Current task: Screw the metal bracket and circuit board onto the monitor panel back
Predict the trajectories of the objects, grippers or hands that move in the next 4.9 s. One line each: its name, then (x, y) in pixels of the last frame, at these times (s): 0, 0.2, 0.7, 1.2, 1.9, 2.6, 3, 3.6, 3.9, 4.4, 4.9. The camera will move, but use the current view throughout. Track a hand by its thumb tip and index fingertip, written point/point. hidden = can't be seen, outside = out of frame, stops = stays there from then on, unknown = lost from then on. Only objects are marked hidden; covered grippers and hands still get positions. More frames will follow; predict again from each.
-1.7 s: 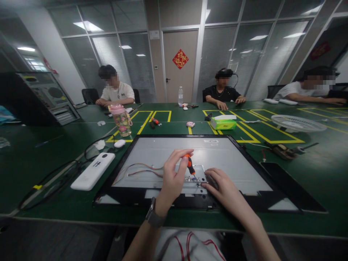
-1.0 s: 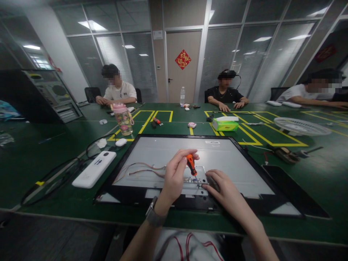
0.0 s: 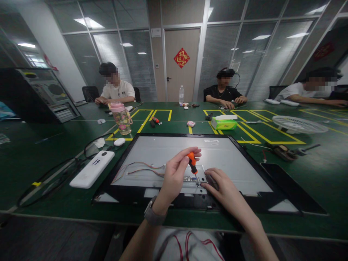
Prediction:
orange and black screwdriver: (194, 167) (193, 167) (192, 167) (190, 167) (191, 166) (194, 169) (195, 171) (195, 164) (202, 164) (201, 164) (199, 166)
left hand: (188, 156)/(197, 149) (193, 158)/(196, 151) (190, 156)/(194, 152) (185, 156)/(193, 149) (186, 156)/(192, 148) (195, 161)/(197, 157) (197, 163)/(200, 160) (191, 152)/(200, 146) (206, 155)/(216, 151) (204, 152)/(212, 151) (203, 154)/(209, 152)

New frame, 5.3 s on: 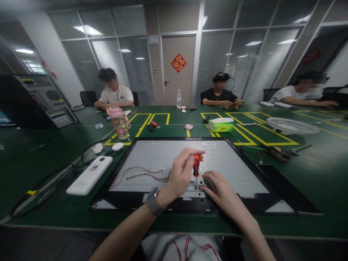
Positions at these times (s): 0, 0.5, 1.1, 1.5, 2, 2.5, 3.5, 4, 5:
left hand: (195, 156)/(206, 154) (196, 156)/(206, 152) (201, 159)/(202, 151) (201, 159)/(204, 153) (200, 159)/(202, 155) (200, 159)/(199, 158) (190, 152)/(199, 150) (190, 153)/(199, 149) (192, 154)/(199, 152)

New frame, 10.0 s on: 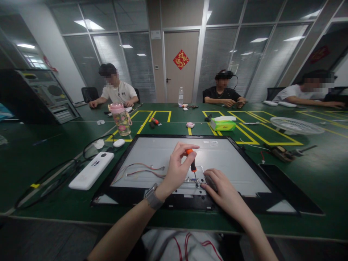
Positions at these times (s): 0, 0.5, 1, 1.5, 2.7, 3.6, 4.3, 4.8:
left hand: (194, 152)/(199, 149) (190, 151)/(197, 146) (192, 152)/(198, 146) (195, 153)/(197, 150) (191, 151)/(199, 147) (189, 153)/(200, 147) (189, 152)/(199, 146) (186, 152)/(197, 146)

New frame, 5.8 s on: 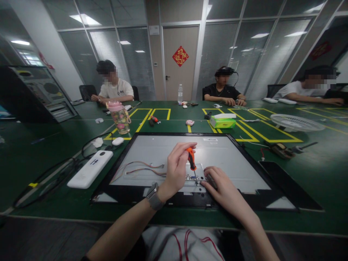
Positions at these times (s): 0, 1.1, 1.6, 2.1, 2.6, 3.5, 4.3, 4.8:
left hand: (186, 150)/(197, 146) (186, 149)/(193, 141) (186, 146)/(195, 143) (184, 147)/(190, 142) (192, 150)/(196, 149) (192, 151)/(194, 152) (193, 151)/(196, 148) (189, 151)/(199, 147)

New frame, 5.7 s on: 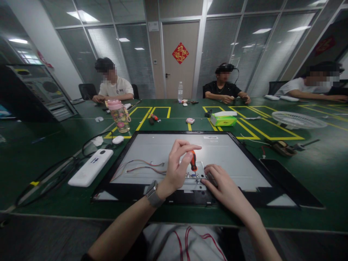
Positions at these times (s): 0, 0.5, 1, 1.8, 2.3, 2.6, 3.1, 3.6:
left hand: (191, 151)/(200, 150) (190, 150)/(199, 145) (192, 148)/(195, 142) (195, 150)/(196, 141) (196, 151)/(198, 143) (186, 146)/(195, 138) (195, 151)/(200, 146) (195, 150)/(198, 146)

